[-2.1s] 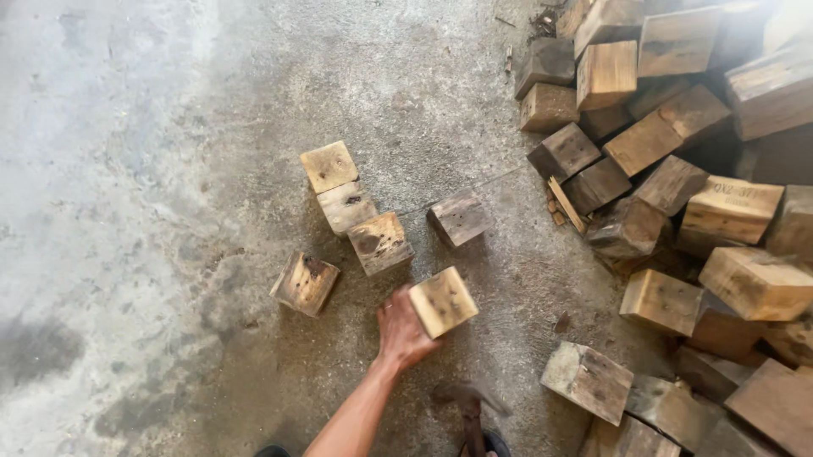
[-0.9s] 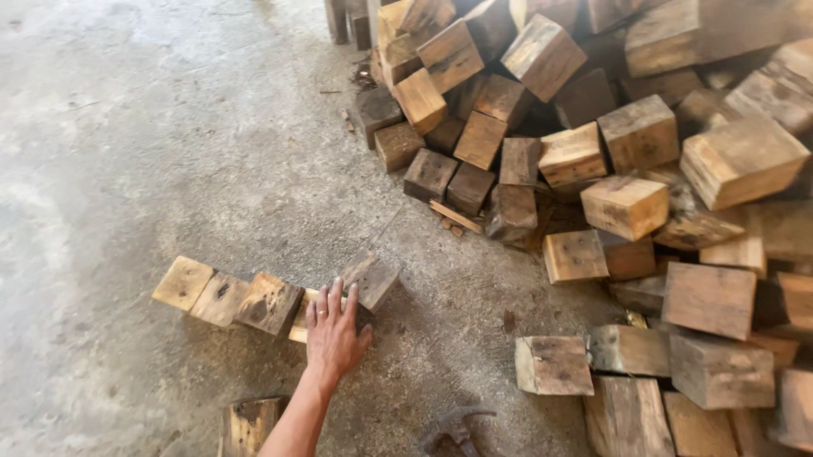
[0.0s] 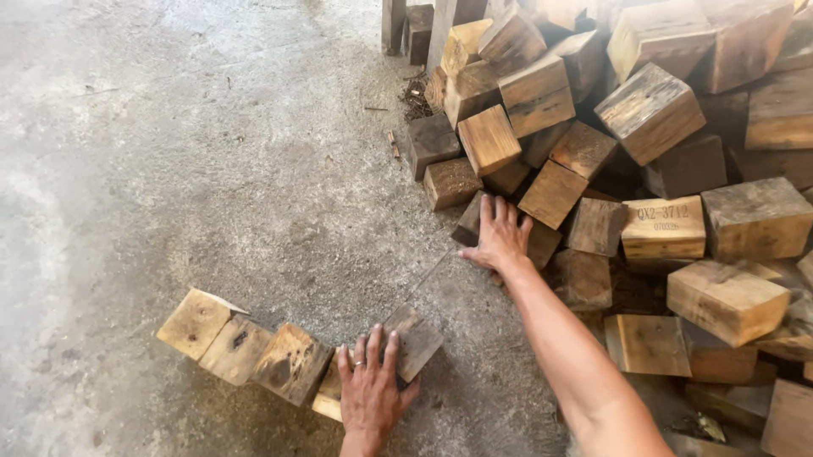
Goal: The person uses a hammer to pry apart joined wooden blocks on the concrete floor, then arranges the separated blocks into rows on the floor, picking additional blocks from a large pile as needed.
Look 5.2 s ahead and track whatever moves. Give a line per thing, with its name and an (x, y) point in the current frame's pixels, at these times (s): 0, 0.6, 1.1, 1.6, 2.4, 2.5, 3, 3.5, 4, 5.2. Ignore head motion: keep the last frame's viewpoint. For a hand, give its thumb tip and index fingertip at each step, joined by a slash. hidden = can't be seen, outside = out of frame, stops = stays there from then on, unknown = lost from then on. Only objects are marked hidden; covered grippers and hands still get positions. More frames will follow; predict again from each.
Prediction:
dark weathered cracked wooden block: (480, 222) (484, 403) (471, 409) (469, 406) (456, 403) (460, 400) (452, 394) (458, 391) stops
left hand: (416, 383)/(392, 328) (414, 379)/(390, 326) (430, 447)/(445, 369) (465, 446)/(438, 373) (452, 446)/(429, 374) (451, 443)/(429, 372) (447, 440)/(419, 370) (452, 436)/(424, 365) (448, 432)/(421, 361) (452, 429)/(421, 359)
right hand: (467, 256)/(489, 196) (503, 402)/(462, 369) outside outside outside outside outside outside outside/(579, 456) outside

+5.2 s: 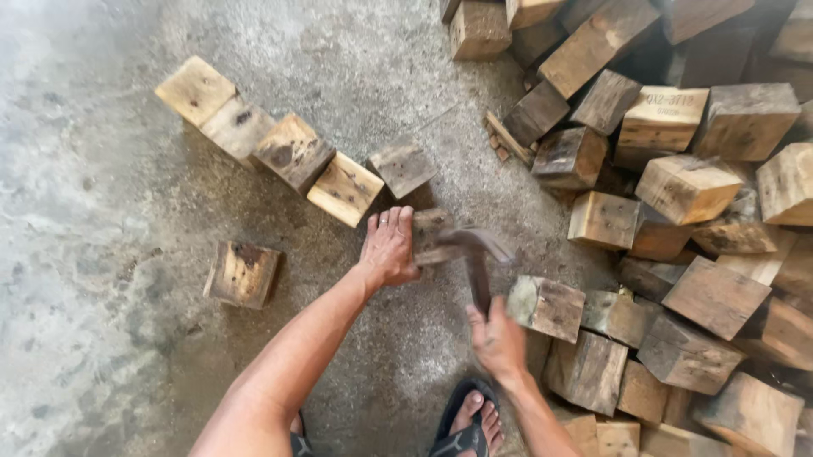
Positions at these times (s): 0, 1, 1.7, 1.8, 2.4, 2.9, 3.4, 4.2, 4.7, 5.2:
claw hammer: (479, 282) (453, 365) (449, 356) (450, 357) (449, 356) (449, 358) (448, 358) (450, 372) (451, 371) (527, 327)
dark weathered cracked wooden block: (429, 237) (450, 239) (470, 238) (474, 235) (460, 211) (476, 218) (433, 241) (414, 283) (412, 272) (419, 259)
left hand: (417, 269)/(403, 205) (433, 282)/(419, 199) (456, 283)/(440, 191) (462, 280)/(435, 189) (433, 200)/(469, 246) (425, 196)/(477, 255) (415, 280)/(411, 205) (394, 303)/(410, 247) (377, 281)/(404, 235) (386, 262)/(414, 219)
right hand: (491, 300)/(502, 298) (448, 383)/(449, 395) (443, 381)/(443, 388) (444, 379)/(444, 388) (443, 379)/(447, 392) (443, 379)/(444, 388) (442, 380)/(444, 389) (433, 392)/(448, 380) (439, 392)/(453, 372) (502, 355)/(506, 330)

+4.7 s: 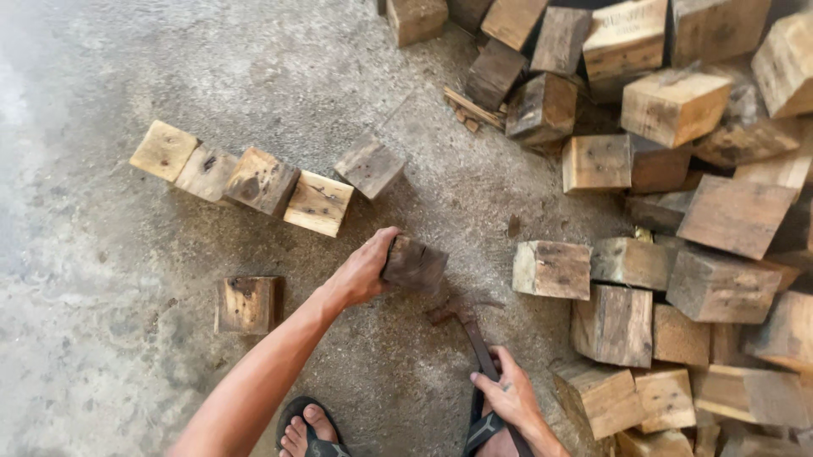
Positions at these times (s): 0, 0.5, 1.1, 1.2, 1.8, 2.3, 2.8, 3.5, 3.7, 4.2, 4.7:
claw hammer: (481, 353) (534, 293) (473, 269) (472, 273) (515, 260) (475, 287) (481, 271) (514, 256) (507, 253) (482, 251) (509, 250)
dark weathered cracked wooden block: (414, 264) (421, 249) (420, 246) (418, 247) (430, 253) (426, 250) (422, 245) (448, 227) (445, 224) (432, 221) (409, 222)
left hand: (382, 281)/(396, 230) (390, 260)/(405, 211) (396, 251)/(410, 211) (395, 252)/(408, 212) (396, 261)/(413, 214) (398, 254)/(413, 212) (401, 259)/(410, 210) (436, 268)/(424, 203) (439, 262)/(417, 196) (439, 260)/(392, 204) (403, 258)/(389, 191)
right hand: (473, 376)/(485, 353) (514, 327)/(514, 301) (461, 286)/(474, 276) (464, 291)/(476, 283) (515, 266)/(511, 271) (479, 295)/(495, 284) (481, 293)/(488, 287) (508, 257)/(505, 272) (502, 257)/(494, 270) (478, 250)/(466, 261) (502, 249)/(499, 260)

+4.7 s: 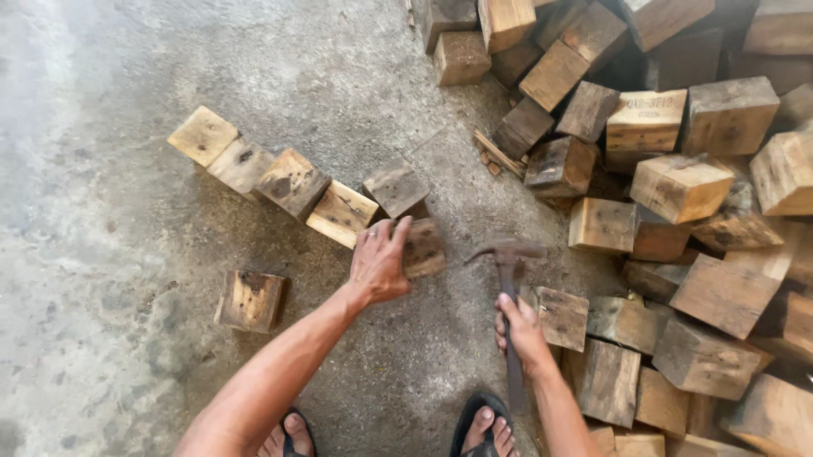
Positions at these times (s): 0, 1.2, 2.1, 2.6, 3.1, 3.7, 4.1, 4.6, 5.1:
claw hammer: (509, 292) (483, 309) (473, 295) (504, 329) (471, 410) (472, 415) (515, 425) stops
dark weathered cracked wooden block: (420, 248) (440, 269) (442, 265) (429, 233) (427, 248) (419, 274) (409, 268) (393, 269) (433, 328)
split wooden block piece: hidden hidden hidden (471, 295) (471, 295) (471, 295) (471, 295) (473, 358) outside
left hand: (407, 281)/(407, 215) (416, 252)/(441, 234) (406, 253)/(432, 228) (429, 267)/(401, 220) (415, 266)/(409, 237) (405, 285)/(401, 250) (399, 288)/(391, 243) (398, 290)/(392, 249) (426, 344)/(424, 297)
right hand: (504, 290)/(499, 301) (504, 326)/(516, 322) (478, 316)/(495, 313) (505, 344)/(500, 355) (464, 443)/(472, 443) (457, 443)/(470, 429) (460, 352)/(500, 305) (434, 376)/(440, 340) outside

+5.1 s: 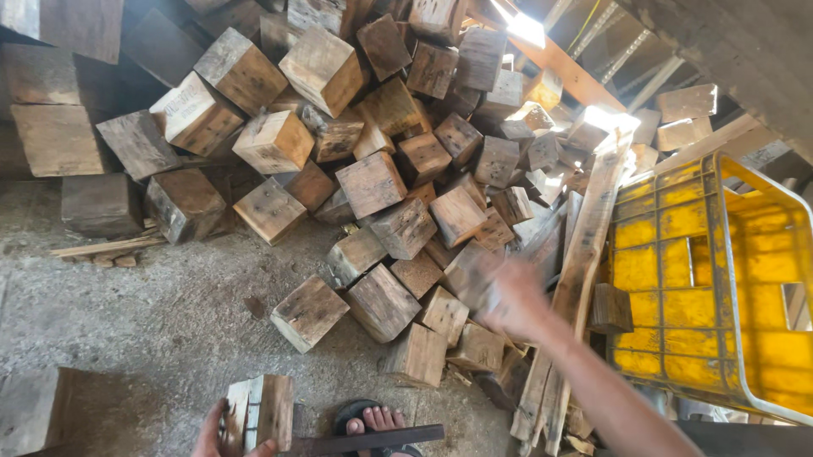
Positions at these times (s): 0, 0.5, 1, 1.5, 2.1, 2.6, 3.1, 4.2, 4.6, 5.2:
dark weathered cracked wooden block: (258, 414) (350, 393) (523, 276) hidden hidden hidden hidden hidden hidden hidden
split wooden block piece: (475, 277) (509, 248) (536, 226) stops
gray-brown wooden block: (404, 228) (404, 228) (404, 228) (404, 228) (404, 228) (425, 236) (383, 265) (100, 426) stops
reddish-brown wooden block: (459, 213) (459, 213) (459, 213) (459, 213) (459, 213) (459, 213) (459, 213) (459, 213) (446, 228) (250, 445)
left hand: (265, 435)/(222, 404) (359, 440)/(310, 384) (307, 453)/(290, 413) (251, 422)/(252, 427) (223, 452)/(210, 419) (232, 456)/(221, 418) (248, 455)/(242, 417) (251, 456)/(241, 415) (259, 453)/(247, 419) outside/(203, 438)
right hand: (471, 324)/(473, 263) (375, 415)/(370, 366) (509, 298)/(505, 292) outside/(355, 427) (401, 257)/(427, 192) (432, 245)/(436, 201) (386, 283)/(397, 237) (459, 270)/(503, 233) (453, 257)/(484, 223) (417, 264)/(432, 237)

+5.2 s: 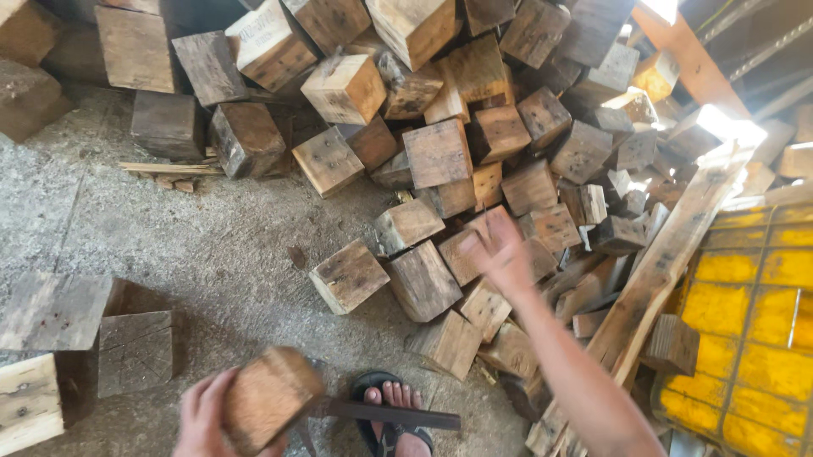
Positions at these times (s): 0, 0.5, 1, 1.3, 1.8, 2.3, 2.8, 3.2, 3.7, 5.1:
reddish-brown wooden block: (271, 399) (206, 410) (151, 439) (160, 437) (132, 456) outside outside (117, 442) (128, 455) (150, 435)
tan grained wooden block: (530, 188) (526, 187) (455, 239) (391, 285) (217, 369) (219, 369) (228, 370) (218, 374) (213, 384) (241, 357)
left hand: (276, 431)/(231, 372) (221, 450)/(168, 390) (206, 449)/(153, 387) outside/(151, 395) (194, 453)/(123, 403) (148, 433)/(117, 410) (192, 456)/(69, 451) (200, 434)/(89, 427) (221, 436)/(144, 389) (253, 401)/(193, 349)
right hand: (471, 249)/(493, 222) (529, 177)/(569, 188) (402, 330)/(415, 327) (378, 334)/(385, 314) (260, 389)/(247, 307) (265, 385)/(228, 314) (270, 386)/(246, 313) (261, 392)/(232, 318) (259, 400)/(219, 330) (284, 368)/(241, 305)

